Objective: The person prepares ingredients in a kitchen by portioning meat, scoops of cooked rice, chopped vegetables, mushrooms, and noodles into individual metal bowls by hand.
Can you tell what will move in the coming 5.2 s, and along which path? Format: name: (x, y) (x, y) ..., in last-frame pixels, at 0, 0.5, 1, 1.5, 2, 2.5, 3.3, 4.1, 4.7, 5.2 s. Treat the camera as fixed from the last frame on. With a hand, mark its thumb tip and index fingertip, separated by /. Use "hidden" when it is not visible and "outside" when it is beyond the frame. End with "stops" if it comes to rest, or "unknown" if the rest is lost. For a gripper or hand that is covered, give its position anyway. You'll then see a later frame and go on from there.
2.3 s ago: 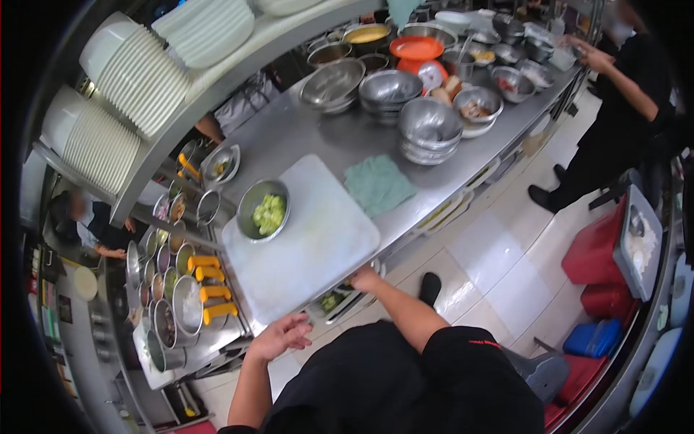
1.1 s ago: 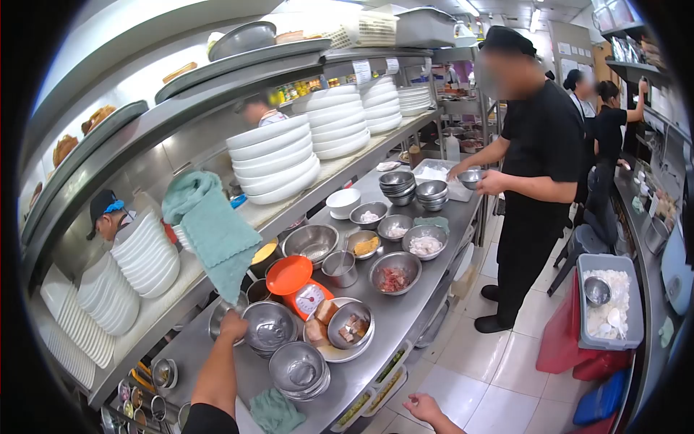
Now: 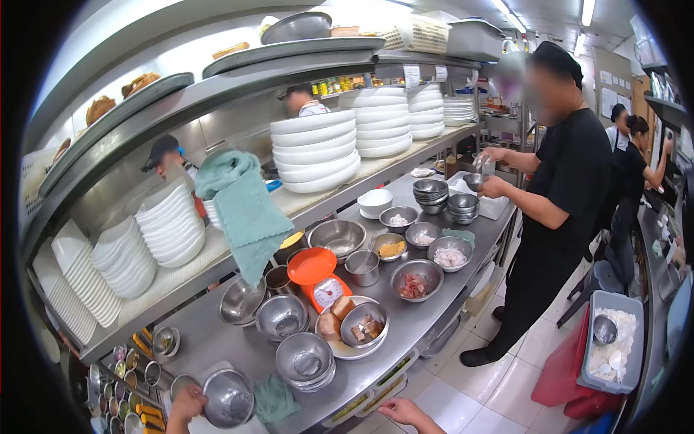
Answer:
steel mixing bowl: (228, 398) (241, 408) (247, 362) stops
block of pork belly: (330, 325) (330, 325) (326, 323) (299, 323) (271, 323) (252, 399) (249, 360) stops
thick block of pork belly: (343, 307) (343, 307) (338, 307) (340, 303) (336, 276) (241, 342) (331, 309) (400, 283) (365, 259) (292, 295)
slotted metal spoon: (361, 265) (361, 265) (361, 265) (361, 265) (361, 265) (361, 265) (361, 265) (344, 263) (325, 261) (237, 362)
left hand: (204, 400)/(200, 397) (219, 419)/(218, 421) (316, 333)/(306, 321) (337, 324)/(331, 318) (257, 319)/(254, 302) (234, 395)/(231, 380) (231, 351)/(223, 343) (371, 249)/(369, 248) (303, 261)/(305, 259) (211, 358)/(213, 359)
right hand: (378, 412)/(383, 407) (355, 367)/(362, 364) (343, 318)/(332, 300) (342, 308)/(337, 295) (344, 262)/(326, 273) (245, 339)/(239, 326) (322, 323)/(338, 291) (395, 292)/(409, 270) (362, 269)/(365, 245) (287, 308)/(292, 280)

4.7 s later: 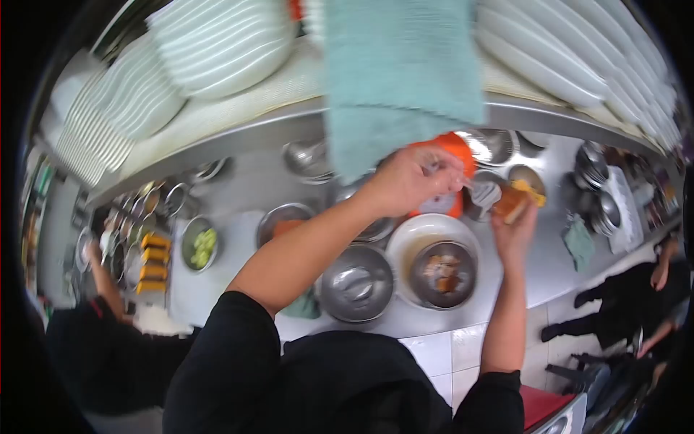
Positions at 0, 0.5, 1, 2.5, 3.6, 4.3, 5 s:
steel mixing bowl: (287, 228) (287, 228) (287, 228) (293, 230) (137, 266) (97, 248) (94, 238)
block of pork belly: (287, 228) (287, 228) hidden (289, 232) (134, 275) (96, 253) hidden
thick block of pork belly: (510, 203) (393, 210) (277, 238) (289, 237) (143, 262) (100, 237) (96, 231)
slotted metal spoon: (477, 191) (273, 231) (255, 210) hidden hidden hidden hidden
left hand: (449, 175)/(452, 169) (239, 223)/(243, 223) (249, 213)/(247, 199) (264, 227)/(260, 217) (136, 286)/(129, 270) (99, 255)/(98, 257) (94, 238)/(93, 248)
right hand: (498, 213)/(524, 191) (380, 229)/(412, 189) (276, 255)/(288, 223) (300, 256)/(308, 225) (148, 288)/(133, 254) (198, 319)/(200, 296) (201, 317)/(197, 291)

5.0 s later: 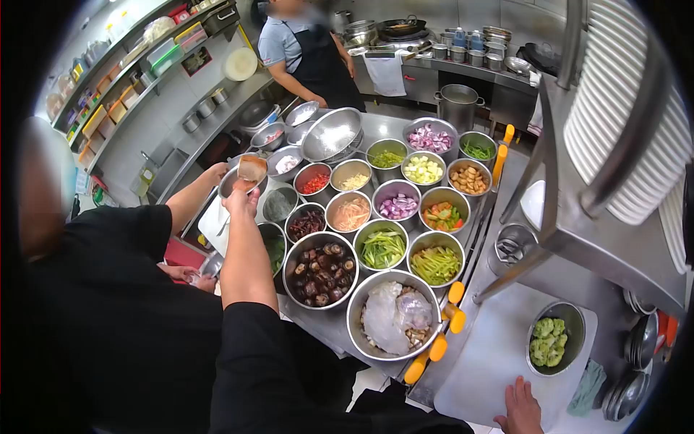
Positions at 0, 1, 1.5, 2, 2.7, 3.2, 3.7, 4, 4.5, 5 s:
steel mixing bowl: (244, 180) (259, 185) (258, 201) hidden hidden hidden hidden hidden hidden hidden
thick block of pork belly: (252, 169) (266, 178) (268, 185) hidden hidden hidden hidden hidden hidden hidden
steel mixing bowl: (644, 341) (644, 341) (644, 341) (644, 341) (644, 341) (644, 341) (644, 341) (644, 341) (642, 334) (659, 322)
left hand: (243, 181)/(229, 191) (257, 194)/(248, 206) (230, 204)/(225, 204) (602, 430)/(612, 400) unknown

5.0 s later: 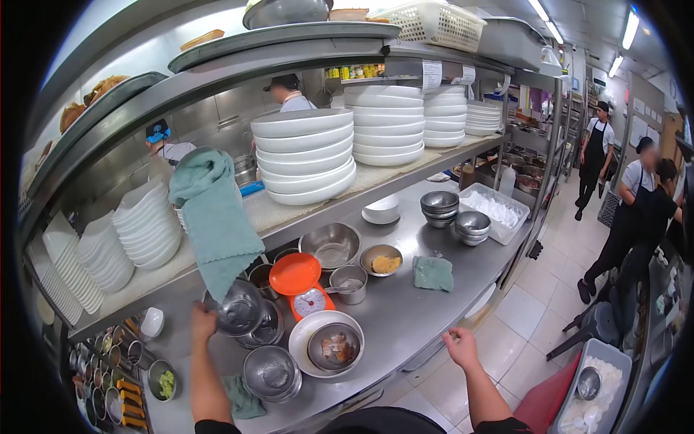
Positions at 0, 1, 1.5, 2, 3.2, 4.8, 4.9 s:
steel mixing bowl: (234, 307) (531, 393) (574, 399) (590, 386) (587, 404) (599, 383) (600, 385)
small steel bowl with rice residue: (588, 383) (588, 383) (597, 361) stops
clear plastic bag: hidden (609, 390) (609, 390) (613, 392) (614, 390) (638, 367) (628, 374)
left hand: (210, 311)/(204, 307) (524, 391)/(525, 381) (572, 402)/(570, 390) (586, 393)/(598, 379) (590, 408)/(578, 398) (599, 385)/(597, 375) (599, 385)/(597, 378)
right hand: (444, 336)/(451, 331) (570, 424)/(572, 423) (593, 379)/(599, 371) (605, 398)/(609, 396) (607, 395)/(602, 401) (626, 382)/(628, 375) (620, 385)/(622, 377)

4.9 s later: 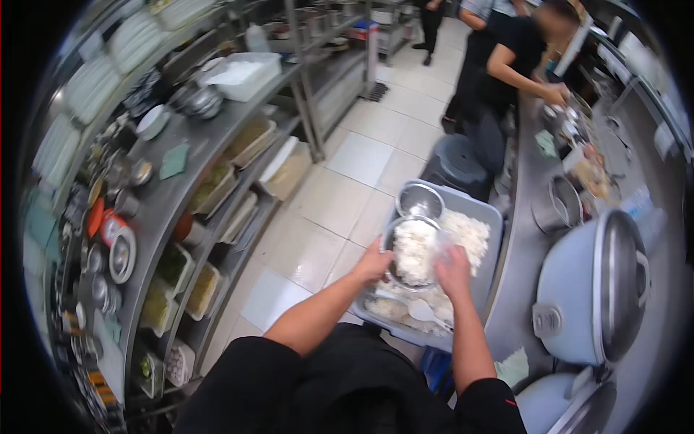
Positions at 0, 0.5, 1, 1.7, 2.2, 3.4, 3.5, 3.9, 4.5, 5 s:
small green cloth: (173, 159) (173, 159) (173, 159) (173, 159) (173, 159) (159, 183) (181, 147) (202, 137) (207, 133) (207, 133)
steel mixing bowl: (413, 252) (305, 192) (170, 200) (90, 208) (89, 206) (91, 205) (91, 207) (90, 189) (170, 173) (288, 210)
small steel bowl of yellow food: (142, 173) (142, 173) (142, 173) (142, 173) (143, 170) (147, 150) stops
left hand: (391, 256)/(392, 241) (281, 217)/(280, 201) unknown
right hand: (441, 260)/(446, 247) (459, 285)/(465, 277) unknown

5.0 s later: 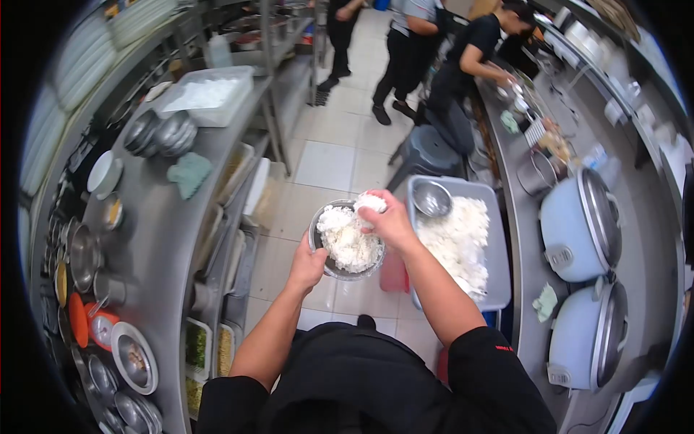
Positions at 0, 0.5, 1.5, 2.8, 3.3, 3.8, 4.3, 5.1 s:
steel mixing bowl: (347, 239) (398, 262) (69, 325) (79, 267) (136, 236) stops
small steel bowl with rice residue: (432, 199) (432, 199) (432, 199) (432, 199) (432, 199) (432, 199) (441, 204) (458, 225)
clear plastic bag: hidden hidden hidden hidden hidden (478, 243) (482, 225) (469, 239)
left hand: (323, 252)/(321, 226) (380, 272)/(375, 253) (76, 341)/(76, 341) (76, 290)/(72, 282) (106, 252)/(96, 246) (416, 223)/(413, 234) (427, 213)/(424, 196) (457, 247)/(453, 220)
right hand: (361, 211)/(364, 198) (469, 200)/(468, 201) (407, 203)/(417, 206) (329, 227)/(337, 227) (399, 268)/(406, 271) (461, 258)/(473, 244) (481, 232)/(484, 225) (463, 236)/(459, 239)

